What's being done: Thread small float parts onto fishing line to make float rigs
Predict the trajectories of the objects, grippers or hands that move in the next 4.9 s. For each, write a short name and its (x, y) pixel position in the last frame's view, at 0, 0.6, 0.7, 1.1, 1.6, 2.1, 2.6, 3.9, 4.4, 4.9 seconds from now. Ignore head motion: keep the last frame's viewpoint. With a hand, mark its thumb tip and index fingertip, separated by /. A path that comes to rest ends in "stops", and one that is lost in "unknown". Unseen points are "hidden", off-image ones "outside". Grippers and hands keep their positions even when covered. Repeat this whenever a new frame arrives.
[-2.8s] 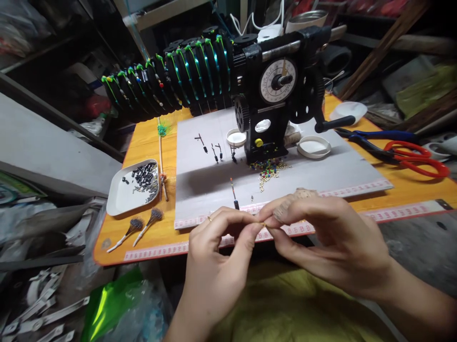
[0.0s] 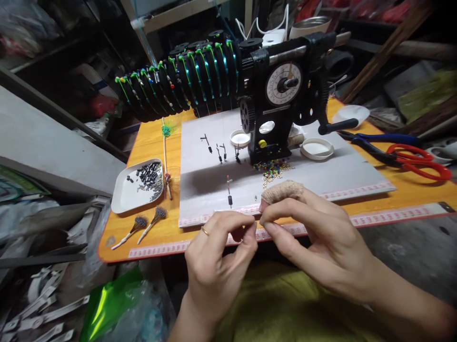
fishing line with float parts: (230, 199) (233, 201) (243, 200) (245, 200) (247, 197) (248, 199) (242, 193) (246, 180) (245, 180) (250, 179)
left hand: (245, 229)/(257, 227) (254, 225)/(254, 229) (255, 227)/(254, 231) (260, 231)/(257, 234) (260, 228)/(259, 232) (267, 230)/(261, 233) (257, 221)/(260, 222) (236, 215)/(241, 215) (232, 214)/(236, 216) (229, 216)/(235, 217)
right hand: (270, 223)/(264, 227) (270, 223)/(265, 233) (271, 224)/(266, 235) (274, 228)/(264, 235) (267, 222)/(273, 231) (278, 228)/(268, 232) (277, 221)/(276, 225) (262, 214)/(257, 212) (260, 211)/(256, 211) (270, 209)/(265, 210)

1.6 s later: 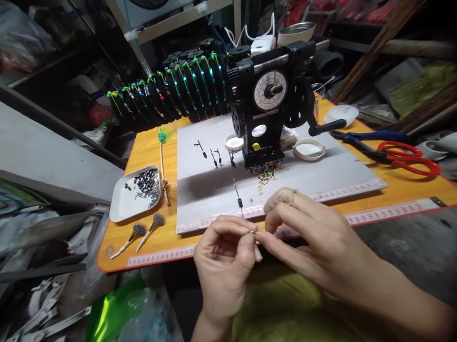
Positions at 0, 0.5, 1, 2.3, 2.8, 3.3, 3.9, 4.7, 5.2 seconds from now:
fishing line with float parts: (240, 201) (240, 203) (236, 197) (241, 184) (240, 184) (245, 182) (242, 185) (247, 182) (246, 182)
left hand: (253, 233)/(251, 236) (259, 234)/(253, 237) (252, 224)/(253, 226) (233, 219)/(237, 219) (229, 218)/(232, 220) stops
right hand: (260, 226)/(266, 235) (270, 231)/(261, 236) (270, 224)/(269, 228) (257, 217)/(252, 215) (255, 214)/(252, 214) (265, 211)/(261, 213) (270, 212)/(265, 214) stops

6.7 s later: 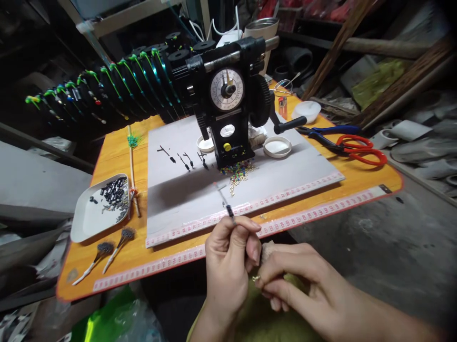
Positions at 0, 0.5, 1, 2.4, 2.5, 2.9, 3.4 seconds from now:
red-handled scissors: (358, 150) (358, 150) (354, 209) (338, 152) stops
fishing line with float parts: (229, 209) (228, 210) (228, 207) (220, 211) (223, 211) (201, 211) (210, 202)
left hand: (245, 219)/(256, 231) (243, 223)/(259, 226) (241, 227)/(260, 235) (235, 239)/(254, 251) (240, 241)/(258, 254) (224, 242)/(233, 235) unknown
right hand: (265, 280)/(267, 304) (325, 202)/(310, 202) (344, 208)/(325, 185) (335, 147)/(333, 137) (295, 170)/(282, 162) (197, 224)/(199, 227) (203, 209)/(215, 218)

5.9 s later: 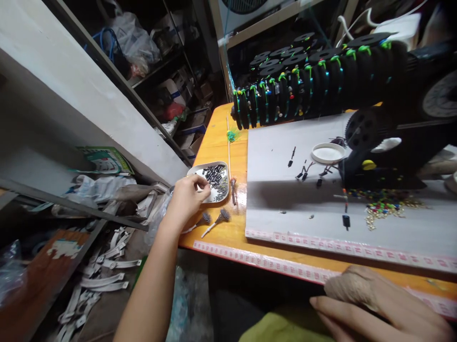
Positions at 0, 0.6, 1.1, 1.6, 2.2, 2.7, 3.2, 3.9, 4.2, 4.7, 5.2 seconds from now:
fishing line with float parts: hidden (327, 214) (332, 217) (346, 217) (360, 277) (348, 258) (361, 268) (350, 204) (321, 201) (321, 202) (338, 202)
tiny brass ring: hidden hidden hidden hidden hidden hidden (381, 305) (384, 319) (388, 323) hidden hidden
left hand: (206, 187)/(208, 189) (298, 282)/(301, 287) (302, 286)/(308, 294) (318, 296)/(318, 298) outside (345, 321)/(357, 318) (383, 311)/(345, 269) (379, 323)/(350, 278) (393, 337)/(362, 288) outside/(400, 340) (391, 323)/(404, 335)

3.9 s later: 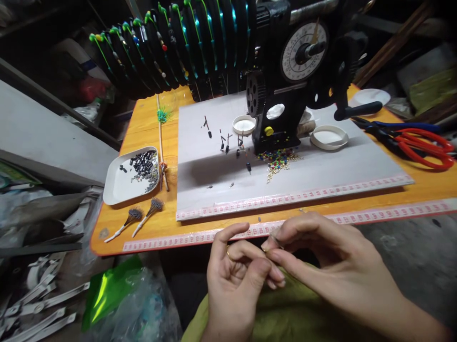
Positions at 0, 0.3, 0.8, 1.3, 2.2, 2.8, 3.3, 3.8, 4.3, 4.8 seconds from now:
fishing line with float parts: (248, 167) (225, 170) (229, 171) (239, 168) (238, 187) (246, 185) (241, 177) (265, 180) (250, 189) (230, 192)
left hand: (263, 256)/(247, 230) (264, 265)/(246, 237) (275, 275)/(271, 264) (270, 252)/(274, 258) (269, 255)/(260, 239) (274, 264)/(257, 236) (256, 237)/(268, 228) (276, 234)/(301, 212) (274, 223)/(288, 227) (251, 220)/(259, 227)
right hand: (273, 253)/(278, 248) (290, 259)/(274, 258) (285, 262)/(280, 278) (288, 245)/(279, 237) (277, 245)/(282, 235) (273, 242)/(280, 237) (280, 232)/(277, 222) (302, 235)/(311, 225) (301, 218)/(320, 207) (286, 227)/(268, 221)

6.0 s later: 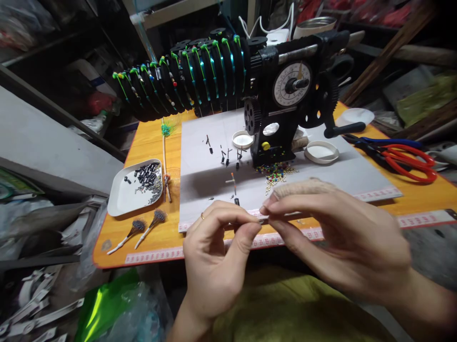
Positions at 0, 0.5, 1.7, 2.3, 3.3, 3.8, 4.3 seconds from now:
fishing line with float parts: (236, 199) (237, 200) (235, 203) (234, 198) (235, 200) (241, 193) (243, 182)
left hand: (255, 224)/(260, 229) (255, 225)/(260, 232) (252, 234)/(258, 236) (253, 233)/(265, 234) (256, 231)/(260, 234) (248, 231)/(258, 224) (246, 227)/(250, 219)

